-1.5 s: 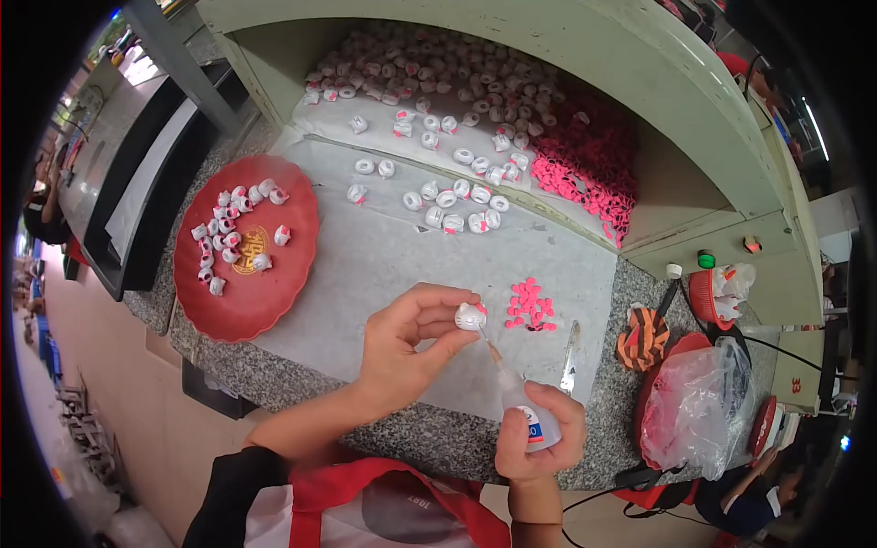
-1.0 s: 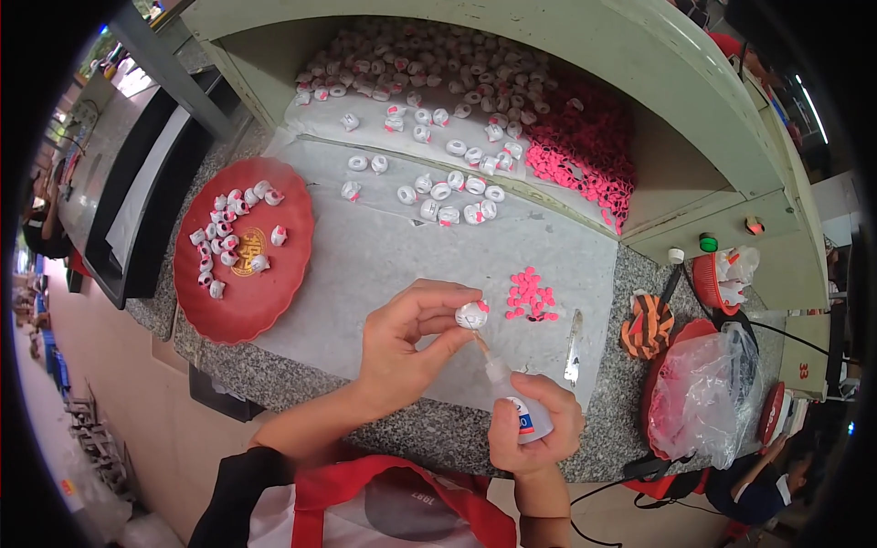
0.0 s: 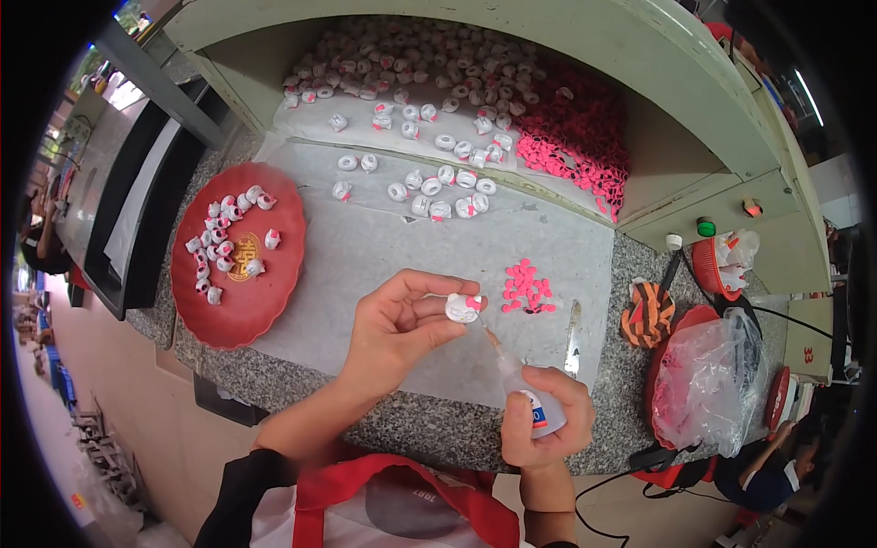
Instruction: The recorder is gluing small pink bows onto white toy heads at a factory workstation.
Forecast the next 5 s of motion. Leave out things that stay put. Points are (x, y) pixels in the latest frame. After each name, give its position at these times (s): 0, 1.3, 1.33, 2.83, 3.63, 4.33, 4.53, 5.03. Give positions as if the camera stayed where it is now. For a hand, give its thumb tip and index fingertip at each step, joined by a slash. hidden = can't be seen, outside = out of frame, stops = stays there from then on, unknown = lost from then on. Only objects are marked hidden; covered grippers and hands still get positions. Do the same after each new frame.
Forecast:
clear glue bottle: (532, 400) (563, 324) (563, 326) (537, 360) (554, 363) (541, 345) stops
white toy cat head: (463, 308) (456, 297) (458, 298) (482, 325) (491, 347) (498, 339) stops
small pink toy sunglasses: hidden (530, 314) (530, 315) (492, 331) (492, 340) (492, 333) (493, 335) hidden
left hand: (455, 329)/(454, 288) (450, 318)/(449, 279) (451, 319)/(451, 279) (473, 338)/(487, 310) (478, 365)/(483, 336) stops
right hand: (510, 390)/(536, 369) (532, 312)/(537, 309) (537, 312)/(539, 310) (490, 344)/(501, 321) (497, 358)/(516, 340) (508, 342)/(512, 329) stops

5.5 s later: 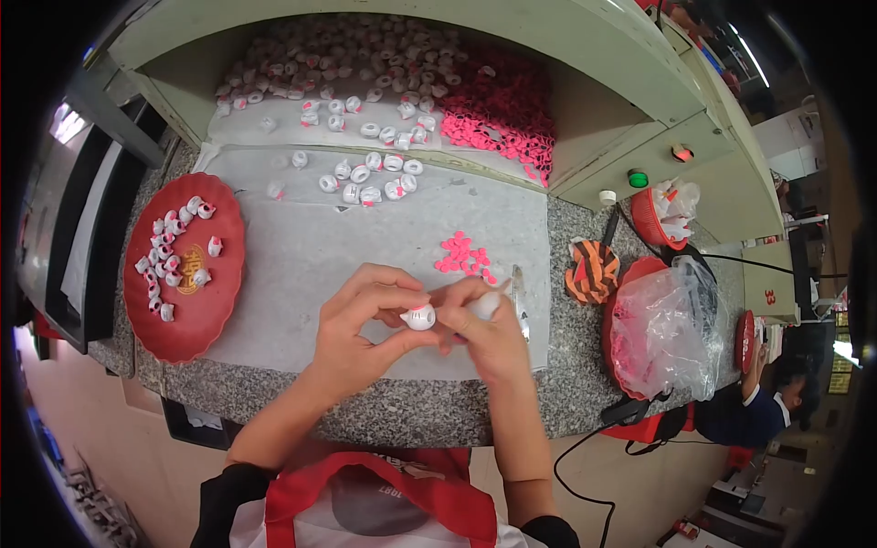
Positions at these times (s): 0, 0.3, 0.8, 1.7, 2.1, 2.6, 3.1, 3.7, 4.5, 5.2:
clear glue bottle: (485, 306) (579, 284) (590, 286) (555, 310) (623, 307) (611, 288) (605, 285) (555, 256) (601, 269) (571, 265)
white toy cat head: (419, 316) (440, 311) (436, 302) (429, 296) (364, 289) (162, 267) (185, 274) stops
white toy cat head: (370, 196) (370, 196) (370, 196) (370, 196) (370, 196) (370, 196) (370, 181) (422, 310) (420, 297) (411, 298)
orange and black striped cloth: (592, 271) (592, 271) (584, 265) (580, 305) (669, 289) (614, 258) stops
red triangular scrap: hidden hidden hidden (500, 245) (500, 245) (500, 245) (500, 245) (500, 245) (557, 290) hidden
left hand: (432, 334)/(426, 300) (438, 329)/(443, 296) (434, 322)/(430, 294) (478, 334)/(481, 313) (414, 327)/(412, 299) (164, 284)/(147, 258) (373, 199)/(377, 183) (417, 325)/(422, 285) (415, 314)/(419, 278) (409, 312)/(412, 275)
right hand: (444, 309)/(446, 309) (565, 286)/(578, 284) (574, 288)/(584, 293) (521, 333)/(522, 323) (626, 284)/(647, 284) (592, 267)/(595, 261) (581, 267)/(599, 252) (552, 254)/(557, 242) (600, 265)/(602, 257) (558, 269)/(573, 268)

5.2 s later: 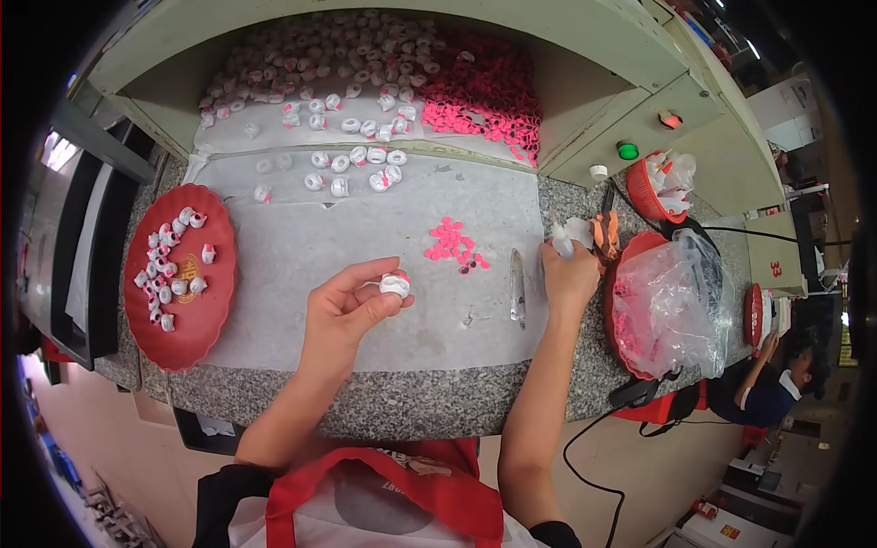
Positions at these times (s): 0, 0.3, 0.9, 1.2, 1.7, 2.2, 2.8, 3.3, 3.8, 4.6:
clear glue bottle: (562, 242) (543, 237) (481, 330) (455, 353) (452, 352) (460, 351) (462, 349) (467, 349) (464, 351) (460, 350)
white toy cat head: (395, 285) (402, 278) (384, 264) (390, 270) stops
left hand: (395, 299)/(396, 263) (400, 294)/(400, 258) (383, 287)/(369, 248) (390, 290)/(379, 254) stops
right hand: (549, 247)/(564, 245) (525, 236)/(531, 235) (474, 324)/(491, 286) (435, 349)/(450, 318) (433, 345)/(447, 316) (441, 350)/(451, 321) (443, 342)/(456, 312) stops

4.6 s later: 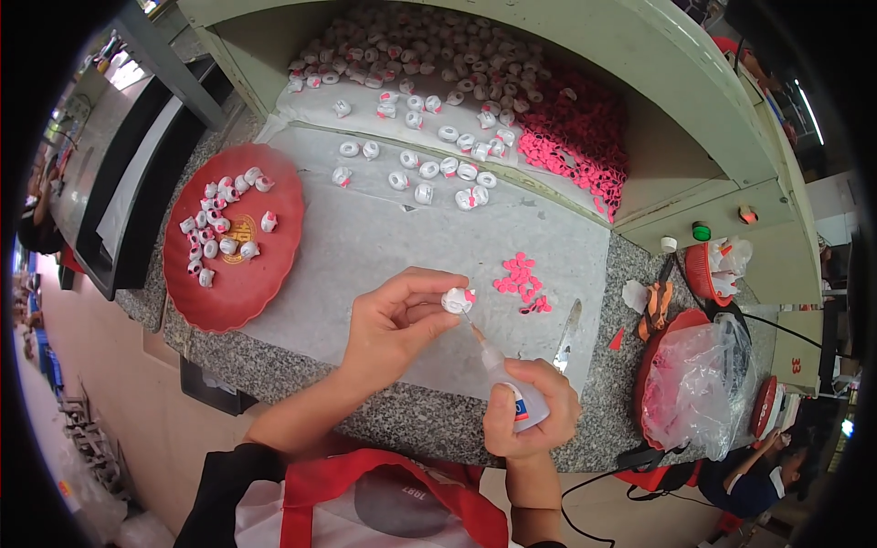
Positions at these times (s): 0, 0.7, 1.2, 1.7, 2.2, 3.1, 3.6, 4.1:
clear glue bottle: (515, 393) (585, 310) (558, 319) (531, 337) (527, 345) (526, 342) (530, 338) (543, 325)
white toy cat head: (458, 300) (453, 289) (464, 293) (469, 309) (476, 318) (482, 320) (482, 332) (239, 222)
small pink toy sunglasses: hidden hidden (528, 301) (470, 319) (485, 322) (483, 315) (483, 322) hidden
left hand: (451, 320)/(457, 279) (445, 309)/(448, 268) (459, 310)/(460, 273) (460, 325)/(470, 293) (464, 327)/(477, 301) (463, 328)/(471, 296) (466, 346)/(471, 319) (282, 218)/(281, 196)
right hand: (500, 381)/(520, 360) (566, 307)/(564, 294) (525, 304)/(529, 296) (481, 326)/(495, 315) (480, 332)/(494, 321) (476, 337)/(497, 314) (481, 345)/(499, 325) (505, 316)/(517, 291)

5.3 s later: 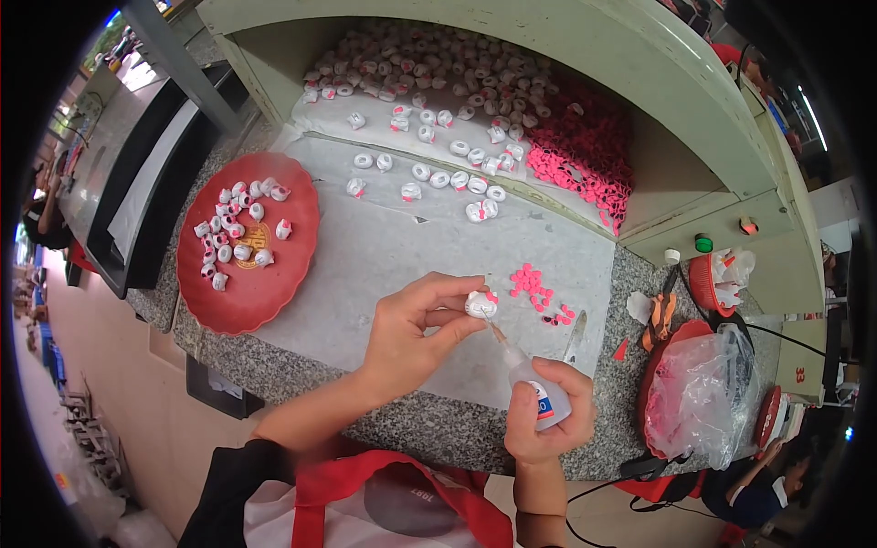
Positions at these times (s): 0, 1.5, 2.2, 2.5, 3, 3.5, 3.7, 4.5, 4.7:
clear glue bottle: (539, 392) (546, 399) (574, 308) (528, 302) (548, 317) (556, 346) (548, 349) (543, 353) (537, 361)
white toy cat head: (481, 304) (479, 306) (479, 307) (468, 287) (472, 290) (490, 315) (498, 321) stops
small pink toy sunglasses: hidden hidden hidden hidden (533, 302) (491, 325) (504, 325) stops
left hand: (474, 323)/(481, 282) (470, 327)/(477, 280) (473, 327)/(481, 283) (462, 307)/(467, 264) (468, 310)/(472, 269) (479, 328)/(495, 299) (487, 342)/(503, 304) (483, 329)/(494, 302) (485, 321)/(494, 295)
right hand: (519, 382)/(545, 361) (526, 386)/(550, 367) (575, 308)/(570, 301) (519, 299)/(531, 290) (533, 314)/(540, 299) (506, 331)/(520, 323) (503, 335)/(520, 322) stops

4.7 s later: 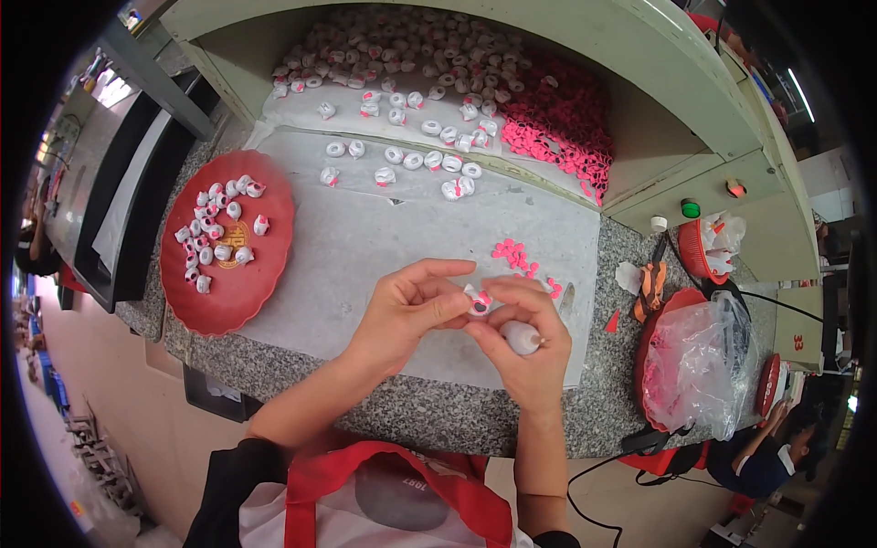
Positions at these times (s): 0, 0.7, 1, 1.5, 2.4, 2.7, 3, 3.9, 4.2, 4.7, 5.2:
clear glue bottle: (521, 337) (488, 319) (492, 312) (554, 340) (518, 376) (525, 378) (521, 378) (534, 375) (531, 380) (524, 375) (555, 297)
white toy cat head: (478, 301) (337, 242) (226, 205) hidden hidden hidden hidden hidden hidden hidden hidden
white toy cat head: (385, 177) (385, 177) (361, 165) (457, 285) (455, 287) (452, 284) (453, 287) (454, 283) (457, 287) (459, 291) (452, 280)
left hand: (463, 300)/(471, 272) (330, 262)/(328, 236) (377, 184)/(387, 157) (461, 307)/(475, 260) (451, 309)/(459, 263) (448, 307)/(456, 261) (449, 310)/(459, 266) (447, 306)/(450, 261) (447, 308)/(454, 263) (452, 313)/(457, 271) (445, 302)/(449, 263)
right hand: (482, 318)/(494, 297) (446, 313)/(463, 294) (464, 316)/(479, 290) (539, 330)/(559, 303) (495, 362)/(523, 340) (499, 366)/(523, 344) (498, 371)/(518, 346) (509, 363)/(534, 340) (505, 369)/(527, 347) (504, 363)/(526, 340) (548, 296)/(558, 292)

